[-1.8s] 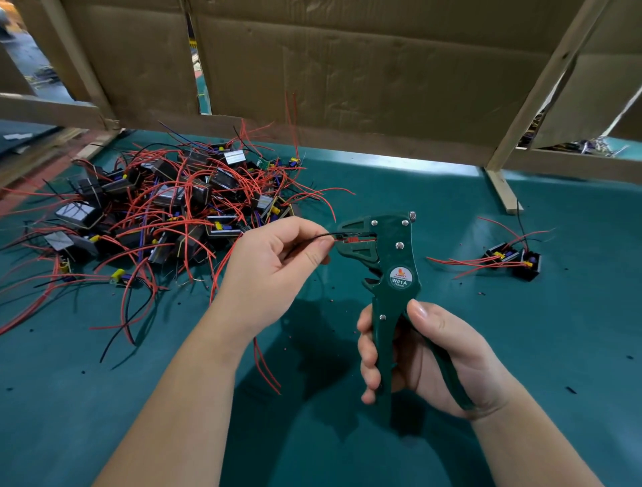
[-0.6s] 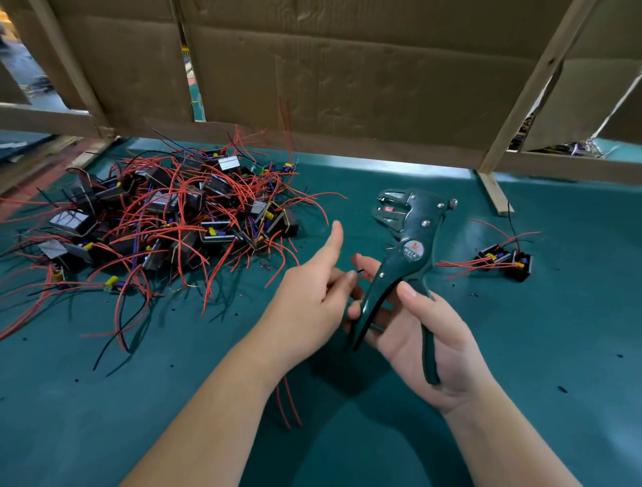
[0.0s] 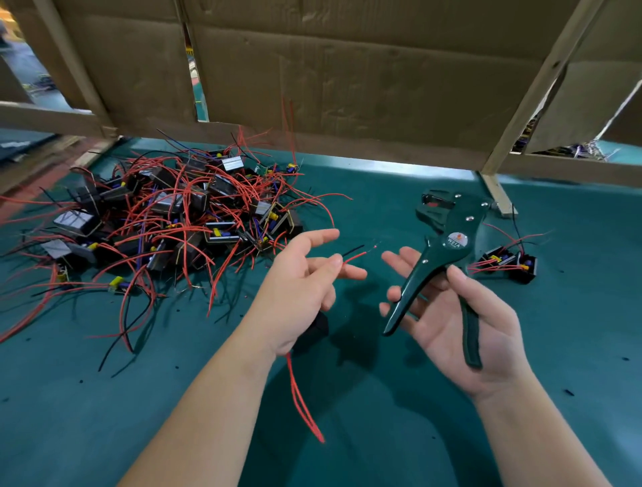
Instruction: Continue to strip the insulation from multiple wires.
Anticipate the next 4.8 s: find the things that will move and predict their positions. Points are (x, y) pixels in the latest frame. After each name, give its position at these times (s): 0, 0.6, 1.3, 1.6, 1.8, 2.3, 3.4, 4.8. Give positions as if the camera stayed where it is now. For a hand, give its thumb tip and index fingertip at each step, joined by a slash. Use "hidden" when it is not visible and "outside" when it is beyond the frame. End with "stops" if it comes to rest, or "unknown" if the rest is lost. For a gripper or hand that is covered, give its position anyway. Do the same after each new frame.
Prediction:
green wire stripper: (452, 245) (432, 252) (424, 262) (431, 255) (478, 236) (485, 236) (445, 248) (430, 257)
black module with red and black wires: (314, 331) (332, 364) (341, 280) (368, 301) (404, 268) (527, 255) (519, 250) (519, 250)
left hand: (337, 256)/(341, 235) (358, 282)/(365, 253) (291, 221)/(294, 200) (373, 245)/(375, 234) (395, 280)/(387, 235) (289, 267)/(279, 236) (378, 326)/(386, 334) (324, 295)/(344, 257)
right hand: (448, 274)/(396, 255) (417, 283)/(381, 260) (445, 307)/(371, 277) (399, 305)/(376, 260) (424, 284)/(423, 248) (435, 263)/(452, 236) (422, 283)/(403, 257) (420, 312)/(370, 271)

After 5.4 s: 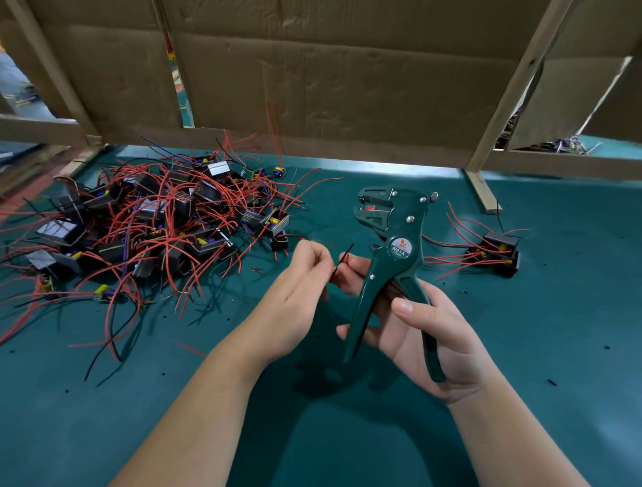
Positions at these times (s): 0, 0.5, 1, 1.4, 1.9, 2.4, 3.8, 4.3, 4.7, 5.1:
green wire stripper: (398, 253) (406, 251) (385, 283) (389, 286) (389, 287) stops
left hand: (328, 260)/(330, 269) (339, 257)/(351, 272) (314, 240)/(319, 261) (316, 243)/(314, 268) (316, 250)/(316, 273) (315, 256)/(311, 271) (314, 251)/(311, 260) (313, 251)/(311, 259) (319, 253)/(311, 264) (316, 253)/(310, 265)
right hand: (383, 303)/(343, 264) (398, 298)/(350, 260) (389, 331)/(343, 309) (386, 319)/(341, 319) (390, 311)/(343, 323) (389, 310)/(341, 325) (390, 326)/(338, 317) (386, 317)/(343, 319) (385, 329)/(344, 320) (390, 313)/(346, 328)

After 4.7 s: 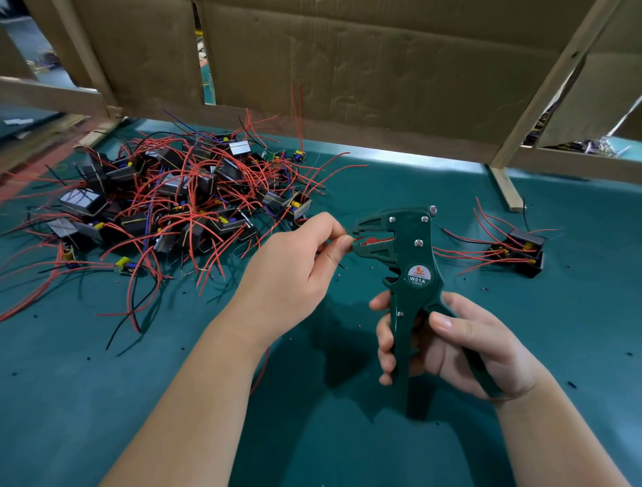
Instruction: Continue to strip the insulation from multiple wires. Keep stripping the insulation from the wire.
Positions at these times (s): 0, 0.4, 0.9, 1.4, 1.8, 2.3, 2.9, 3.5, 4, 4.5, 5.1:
green wire stripper: (417, 280) (418, 282) (415, 280) (421, 270) (414, 272) (414, 277) (415, 277) (418, 275) (430, 263) (425, 261) (463, 240)
left hand: (349, 238)/(339, 250) (346, 238)/(338, 250) (341, 238)/(337, 249) (337, 233)/(334, 258) (332, 222)/(328, 243) (343, 232)/(343, 241) (339, 228)/(342, 235) (338, 227)/(346, 232) (316, 218)/(320, 226) (323, 215)/(343, 231) (320, 208)/(294, 185)
right hand: (417, 319)/(369, 308) (423, 303)/(372, 315) (422, 298)/(374, 315) (414, 288)/(377, 302) (423, 292)/(367, 293) (422, 285)/(354, 304) (426, 284)/(360, 308) (431, 282)/(366, 310) (433, 272)/(382, 289) (417, 300)/(367, 274) (425, 283)/(434, 260)

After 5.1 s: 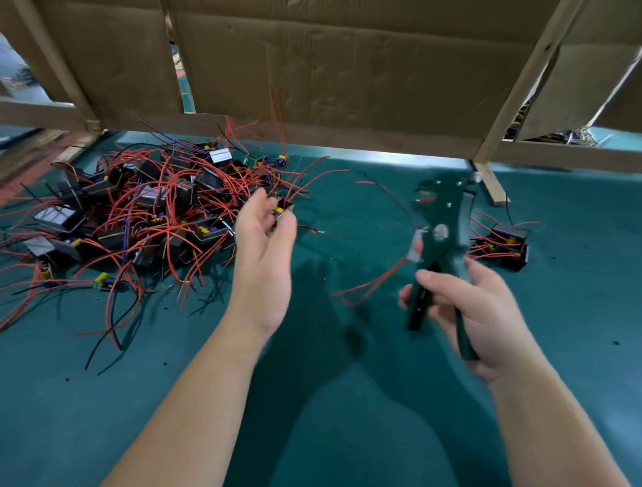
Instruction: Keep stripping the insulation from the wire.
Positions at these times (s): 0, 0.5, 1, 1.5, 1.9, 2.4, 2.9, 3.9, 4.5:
green wire stripper: (441, 238) (437, 239) (451, 241) (425, 241) (428, 237) (425, 237) (421, 247) (483, 235) (390, 274)
black module with red and black wires: (418, 248) (470, 246) (479, 260) stops
black module with red and black wires: (282, 209) (282, 209) (281, 208) (279, 204) (285, 216) (309, 242) (308, 277) (292, 306) (279, 304)
left hand: (297, 214)/(271, 191) (243, 242)/(242, 226) (270, 238)/(258, 239) (246, 207)/(256, 214) (262, 197)/(267, 214) (247, 189)/(300, 192) (314, 240)/(316, 215) (311, 236)/(318, 222) (320, 232)/(329, 235)
right hand: (406, 283)/(415, 259) (437, 261)/(401, 247) (408, 275)/(425, 269) (422, 256)/(389, 259) (433, 252)/(386, 253) (427, 250)/(392, 254) (413, 282)/(373, 244) (469, 258)/(424, 225) (393, 313)/(339, 291)

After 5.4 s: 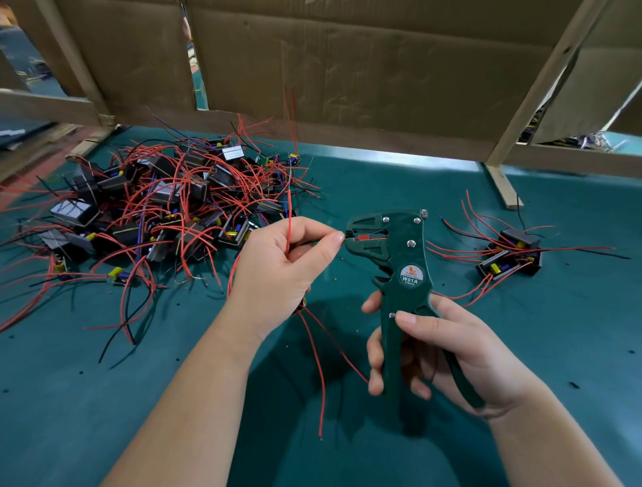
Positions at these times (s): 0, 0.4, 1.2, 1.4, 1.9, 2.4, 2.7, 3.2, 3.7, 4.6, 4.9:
green wire stripper: (409, 280) (408, 282) (411, 283) (411, 284) (408, 285) (401, 276) (443, 258) (400, 282) (402, 290) (398, 276) (429, 262)
left hand: (337, 234)/(342, 240) (336, 238)/(338, 248) (339, 240)/(339, 248) (339, 239)/(337, 246) (337, 240)/(335, 248) (310, 219)/(312, 238) (313, 225)/(316, 240) (327, 234)/(330, 252) (331, 250)/(331, 270) (320, 241)/(322, 247) (313, 234)/(318, 231)
right hand: (397, 314)/(363, 306) (394, 311)/(368, 309) (401, 309)/(367, 311) (401, 311)/(369, 311) (396, 310)/(367, 313) (382, 290)/(372, 320) (433, 277)/(395, 276) (401, 310)/(347, 308) (401, 323)/(356, 324) (383, 282)/(360, 315) (425, 284)/(376, 276)

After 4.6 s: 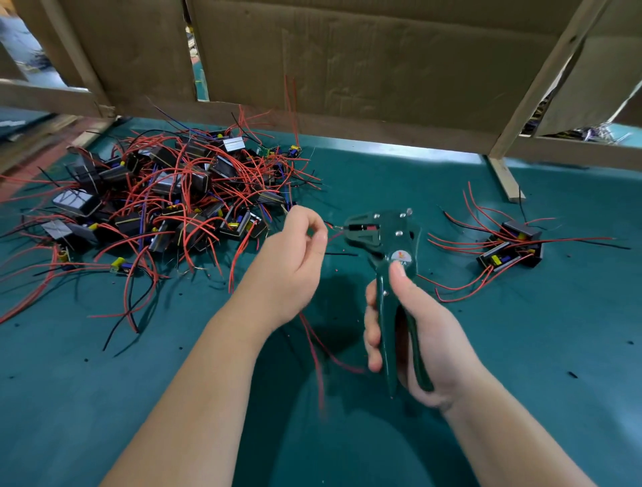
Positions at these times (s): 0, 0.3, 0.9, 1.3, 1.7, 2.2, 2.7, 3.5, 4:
green wire stripper: (399, 265) (430, 251) (371, 260) (356, 263) (386, 255) (499, 232) (436, 226) (469, 232) (435, 242)
black module with red and black wires: hidden hidden (340, 287) (326, 273) (339, 280) (446, 237) hidden hidden (470, 229)
left hand: (321, 231)/(323, 237) (314, 224)/(320, 220) (308, 206)/(330, 197) (269, 197)/(276, 190) (244, 190)/(250, 191) (223, 217)/(206, 170) (251, 220)/(237, 189) (302, 236)/(327, 186) (313, 217)/(316, 242)
right hand: (383, 271)/(360, 304) (425, 272)/(377, 265) (358, 292)/(324, 281) (343, 306)/(314, 288) (370, 311)/(341, 283) (459, 262)/(470, 266) (397, 241)/(404, 239) (442, 252)/(420, 235) (459, 240)/(386, 239)

